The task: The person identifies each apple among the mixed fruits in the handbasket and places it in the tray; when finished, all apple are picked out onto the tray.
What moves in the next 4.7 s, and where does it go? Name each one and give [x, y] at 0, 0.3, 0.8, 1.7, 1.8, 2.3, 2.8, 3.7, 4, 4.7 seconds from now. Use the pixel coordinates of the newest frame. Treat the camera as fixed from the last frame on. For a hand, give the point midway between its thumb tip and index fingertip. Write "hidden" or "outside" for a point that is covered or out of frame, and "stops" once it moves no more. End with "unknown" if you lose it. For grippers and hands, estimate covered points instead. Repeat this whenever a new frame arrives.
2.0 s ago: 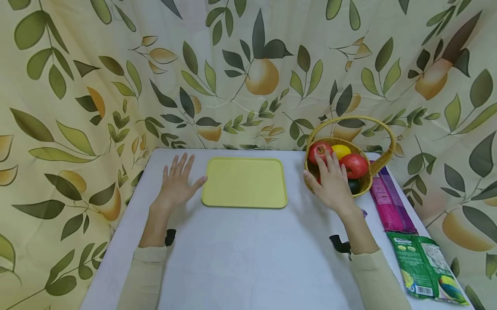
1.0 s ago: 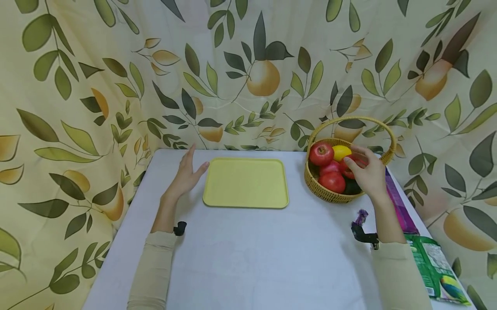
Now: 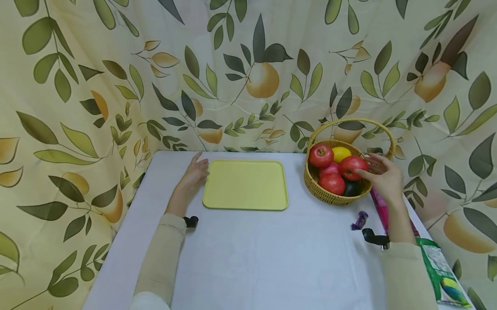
red apple: [353, 168] [354, 168] [355, 169] [334, 156] [328, 155] [303, 149] [276, 147] [241, 155] [235, 157] [225, 164]
right hand: [371, 159] [370, 159] [375, 162] [355, 149] [350, 148] [322, 141] [293, 140] [256, 148] [250, 151] [238, 157]

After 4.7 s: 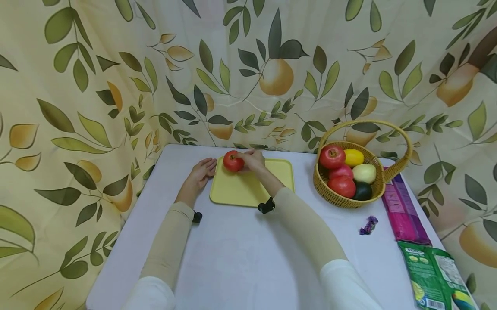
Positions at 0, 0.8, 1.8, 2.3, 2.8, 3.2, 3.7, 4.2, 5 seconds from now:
right hand: [248, 155] [256, 148] [303, 136] [334, 133] [349, 137] [356, 144] [346, 149] [350, 149] [355, 140]

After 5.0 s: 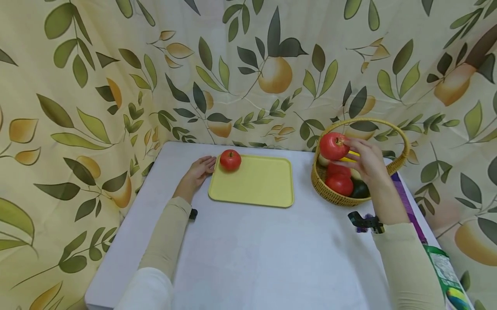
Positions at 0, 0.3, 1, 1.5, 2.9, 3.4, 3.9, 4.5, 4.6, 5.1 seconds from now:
red apple: [334, 146] [327, 144] [304, 142] [289, 144] [259, 158] stops
right hand: [353, 138] [345, 135] [321, 135] [306, 137] [273, 153] [271, 155] [279, 151] [302, 142] [307, 141] [330, 142]

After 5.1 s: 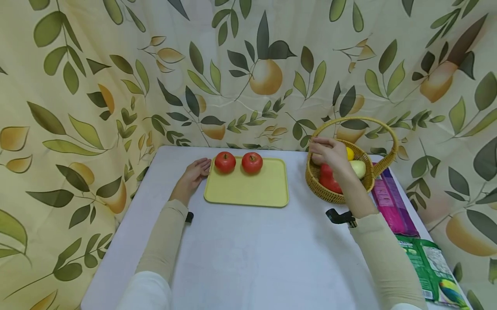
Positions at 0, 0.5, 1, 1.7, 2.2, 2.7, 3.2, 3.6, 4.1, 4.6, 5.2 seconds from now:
red apple: [330, 183] [330, 183] [330, 183] [332, 183] [335, 181] [334, 174] [324, 165] [305, 161] [278, 162] [257, 166] [237, 174]
right hand: [321, 141] [336, 154] [341, 169] [340, 176] [345, 172] [350, 164] [344, 158] [326, 153] [296, 155] [274, 158] [253, 166]

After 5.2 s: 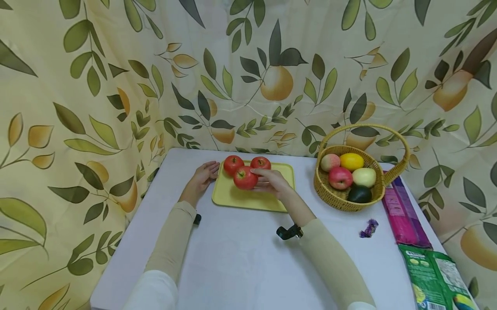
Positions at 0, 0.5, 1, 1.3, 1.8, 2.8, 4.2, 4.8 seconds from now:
red apple: [245, 177] [235, 184] [232, 186] stops
right hand: [261, 170] [250, 174] [245, 178] [247, 177] [251, 179] [308, 160] [354, 162] [351, 171]

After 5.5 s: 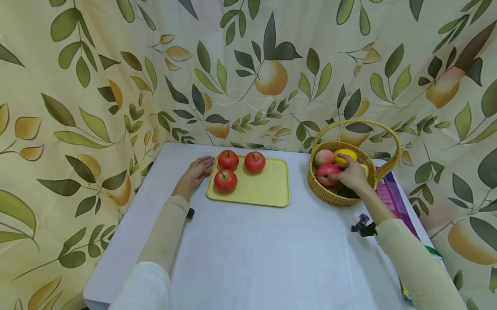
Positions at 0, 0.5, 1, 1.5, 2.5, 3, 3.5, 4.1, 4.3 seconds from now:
pink apple: [328, 174] [331, 169] [330, 162] [323, 158] [289, 159] [276, 164] [266, 171] [259, 177] [258, 178]
right hand: [342, 164] [348, 160] [349, 155] [340, 153] [305, 154] [291, 159] [281, 167] [273, 173] [271, 174]

